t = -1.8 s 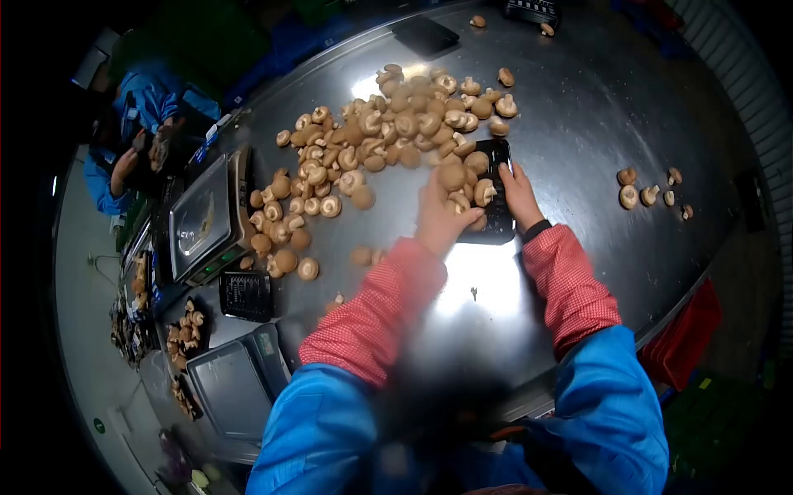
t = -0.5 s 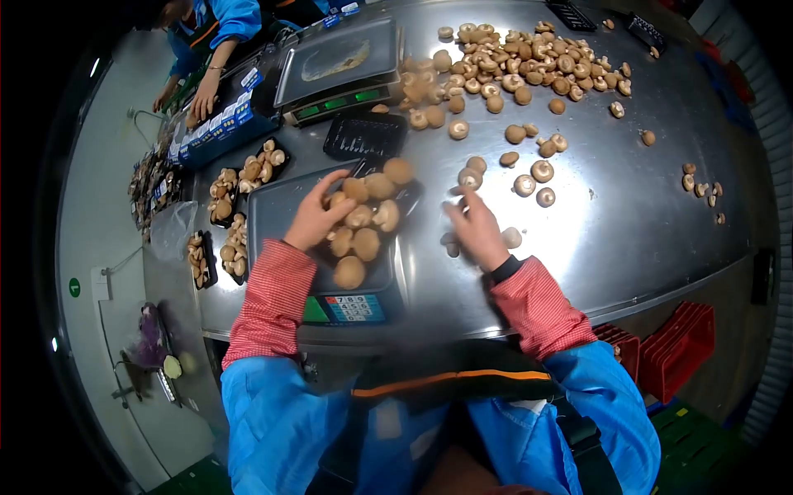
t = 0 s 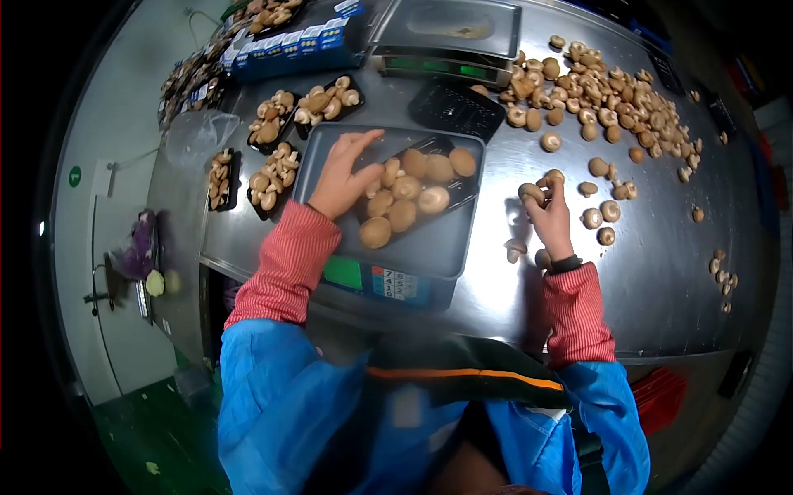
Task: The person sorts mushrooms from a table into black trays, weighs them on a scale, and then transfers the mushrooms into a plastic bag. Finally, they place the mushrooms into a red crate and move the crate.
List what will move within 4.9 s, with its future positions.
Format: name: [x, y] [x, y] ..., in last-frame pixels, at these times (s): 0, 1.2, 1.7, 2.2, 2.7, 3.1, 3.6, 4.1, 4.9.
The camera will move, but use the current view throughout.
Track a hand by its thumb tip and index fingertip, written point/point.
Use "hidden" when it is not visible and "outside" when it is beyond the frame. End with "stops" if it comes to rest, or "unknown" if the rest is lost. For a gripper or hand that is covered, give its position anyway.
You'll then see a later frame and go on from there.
black plastic tray: [415, 192] [408, 182] [408, 182] [414, 175] [416, 166] [417, 160] [384, 141] [314, 35] [295, 13]
black plastic tray: [457, 111] [457, 111] [457, 111] [457, 111] [457, 111] [457, 111] [457, 111] [452, 107] [513, 147]
brown mushroom: hidden [463, 173] [503, 181] [487, 178] hidden hidden hidden hidden hidden
left hand: [381, 171]/[380, 135] [351, 173]/[346, 144] [331, 224]/[330, 209] [363, 215]/[362, 199] [365, 206]/[367, 193] [364, 193]/[363, 189] [335, 172]/[336, 160] [289, 65]/[294, 59] [482, 129]/[480, 111]
right hand: [527, 197]/[539, 186] [466, 175]/[477, 153] [505, 178]/[506, 171] [490, 176]/[491, 166] [396, 169]/[385, 155] [403, 161]/[392, 149] [456, 125]/[463, 120] [450, 132]/[453, 130] [517, 189]/[534, 169]

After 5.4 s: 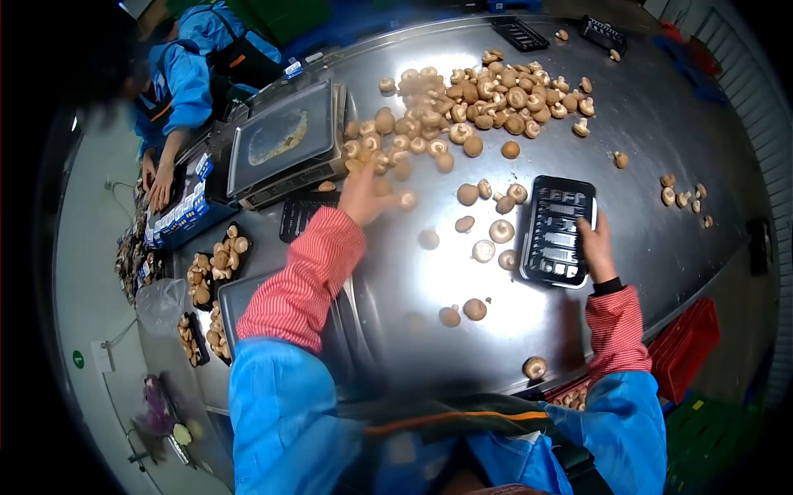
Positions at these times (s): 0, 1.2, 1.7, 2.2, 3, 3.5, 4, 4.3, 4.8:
black plastic tray: [559, 230] [494, 161] [501, 186] [465, 247] [292, 317] [289, 322] stops
large brown mushroom: hidden hidden hidden hidden [447, 267] [286, 328] [300, 394] [331, 400] [355, 404]
left hand: [396, 200]/[377, 159] [456, 178]/[439, 125] [520, 208]/[493, 155] [446, 218]/[440, 209] [279, 299]/[275, 281] [278, 343]/[262, 320] [299, 395]/[291, 382] [328, 402]/[322, 389] [356, 408]/[352, 394]
right hand: [580, 218]/[581, 211] [500, 142]/[502, 131] [529, 169]/[521, 167] [519, 222]/[506, 217] [433, 267]/[446, 232] [279, 324]/[284, 302] [270, 329]/[259, 311] [280, 330]/[265, 294] [264, 307]/[272, 287]

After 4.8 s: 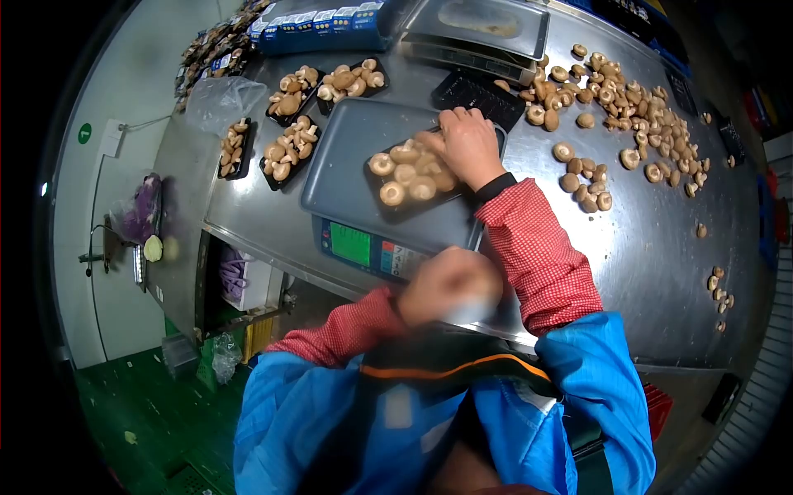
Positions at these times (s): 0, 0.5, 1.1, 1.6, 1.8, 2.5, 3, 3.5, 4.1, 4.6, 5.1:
black plastic tray: [421, 170] [421, 170] [421, 170] [421, 170] [421, 170] [421, 170] [421, 170] [421, 170] [418, 162] [386, 53] [431, 23]
large brown mushroom: [481, 282] [499, 273] hidden hidden hidden hidden hidden hidden hidden hidden hidden
small brown mushroom: [525, 240] [525, 240] [525, 240] [520, 233] [528, 206] hidden hidden hidden hidden hidden hidden
brown mushroom: [555, 253] [555, 253] [555, 253] hidden hidden hidden [548, 251] [532, 167] [554, 147] hidden hidden
left hand: [478, 288]/[485, 270] [496, 276]/[501, 257] [482, 178]/[485, 160] [460, 113]/[453, 106] [457, 122]/[455, 113] [385, 168]/[383, 156] [310, 185]/[318, 179] [376, 213]/[367, 206] [362, 189]/[362, 169] [343, 90]/[337, 76] [401, 42]/[392, 38]
right hand: [428, 135]/[447, 123] [507, 217]/[497, 199] [593, 383]/[599, 383] [518, 242]/[521, 226] [522, 209]/[530, 193] [502, 165]/[509, 151] [559, 258]/[562, 245] [537, 174]/[539, 155] [548, 156]/[555, 141] [467, 123]/[472, 120] [470, 119]/[472, 117]

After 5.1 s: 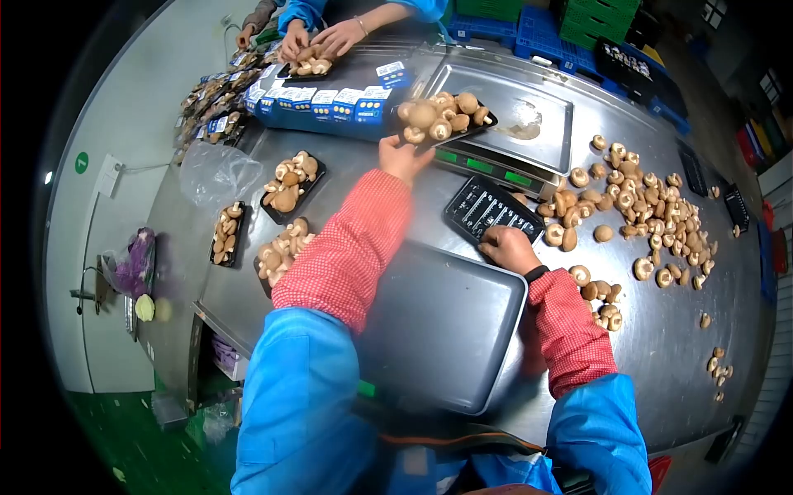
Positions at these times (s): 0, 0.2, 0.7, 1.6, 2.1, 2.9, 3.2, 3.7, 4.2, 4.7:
black plastic tray: [493, 214] [492, 220] [487, 212] [494, 218] [497, 222] [495, 221] [495, 221] [496, 220] [499, 221] [587, 326]
left hand: [411, 146]/[401, 136] [424, 135]/[418, 132] [338, 223]/[349, 211] [358, 290]/[367, 278] [377, 288]/[386, 279] [408, 291]/[414, 282] [407, 297]/[413, 284] [418, 295]/[424, 283] [426, 302]/[433, 290] [576, 314]/[572, 301]
right hand: [484, 246]/[487, 242] [486, 243]/[489, 240] [482, 245]/[484, 241] [491, 253]/[496, 244] [495, 254]/[496, 249] [496, 256]/[496, 251] [495, 257]/[495, 252] [496, 252]/[496, 249] [508, 241]/[514, 237] [609, 358]/[647, 325]

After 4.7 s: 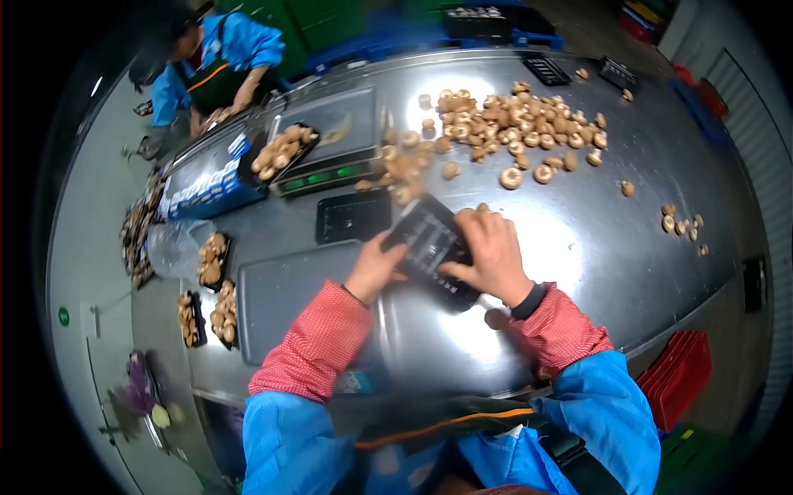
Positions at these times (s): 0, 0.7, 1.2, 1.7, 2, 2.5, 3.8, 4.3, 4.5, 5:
black plastic tray: [436, 251] [625, 159] [587, 148] [578, 178] [577, 206] [531, 246] [311, 311] stops
large brown mushroom: hidden hidden hidden hidden hidden hidden [327, 282] [318, 264] [278, 273] [516, 380]
left hand: [407, 245]/[408, 237] [525, 195]/[507, 145] [553, 176]/[538, 125] [582, 190]/[560, 149] [583, 207]/[575, 171] [503, 227]/[490, 211] [305, 287]/[296, 266] [320, 271]/[312, 253] [285, 278]/[278, 260] [437, 397]/[431, 367]
right hand: [450, 266]/[461, 217] [640, 149]/[643, 146] [589, 134]/[588, 123] [595, 163]/[586, 164] [589, 193]/[574, 191] [561, 234]/[547, 231] [341, 310]/[342, 286] [355, 306]/[350, 278] [339, 311]/[332, 279] [516, 363]/[511, 367]

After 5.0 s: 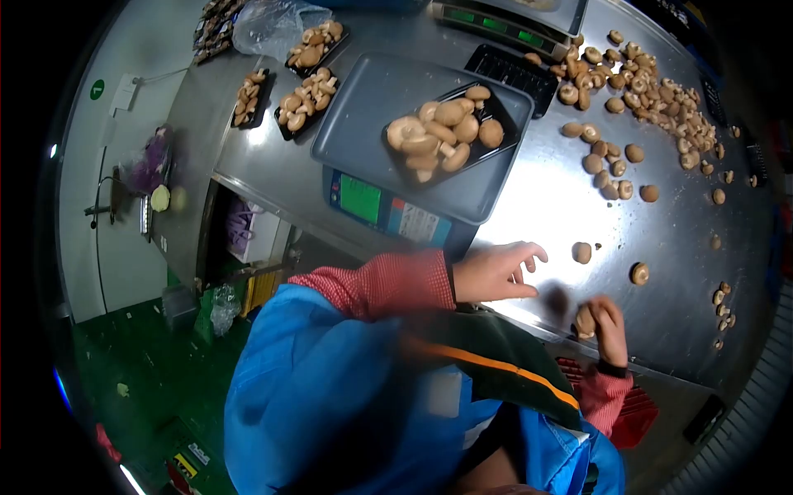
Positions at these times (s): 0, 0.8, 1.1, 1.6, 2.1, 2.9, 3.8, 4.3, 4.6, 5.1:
black plastic tray: [449, 134] [449, 134] [449, 134] [445, 130] [440, 128] [451, 22] outside stops
black plastic tray: [512, 78] [512, 78] [512, 78] [512, 78] [512, 78] [515, 81] [550, 85] [654, 210] [706, 212] [697, 177]
small brown mushroom: [582, 252] [581, 246] [570, 161] [496, 108] hidden hidden hidden hidden hidden hidden
left hand: [531, 294]/[542, 260] [419, 206]/[418, 200] [328, 164]/[328, 160] [415, 170]/[398, 163] [386, 156]/[376, 143] [399, 44]/[394, 29] [527, 50]/[521, 46] [653, 174]/[653, 156] [664, 134]/[658, 88] [661, 131]/[678, 97]
right hand: [594, 306]/[587, 306] [577, 245]/[584, 235] [568, 161]/[576, 149] [499, 114]/[505, 110] [538, 75]/[540, 73] [516, 99]/[516, 97] [558, 126]/[564, 123] [672, 204]/[670, 194] [723, 217]/[724, 218] [713, 177]/[714, 176]

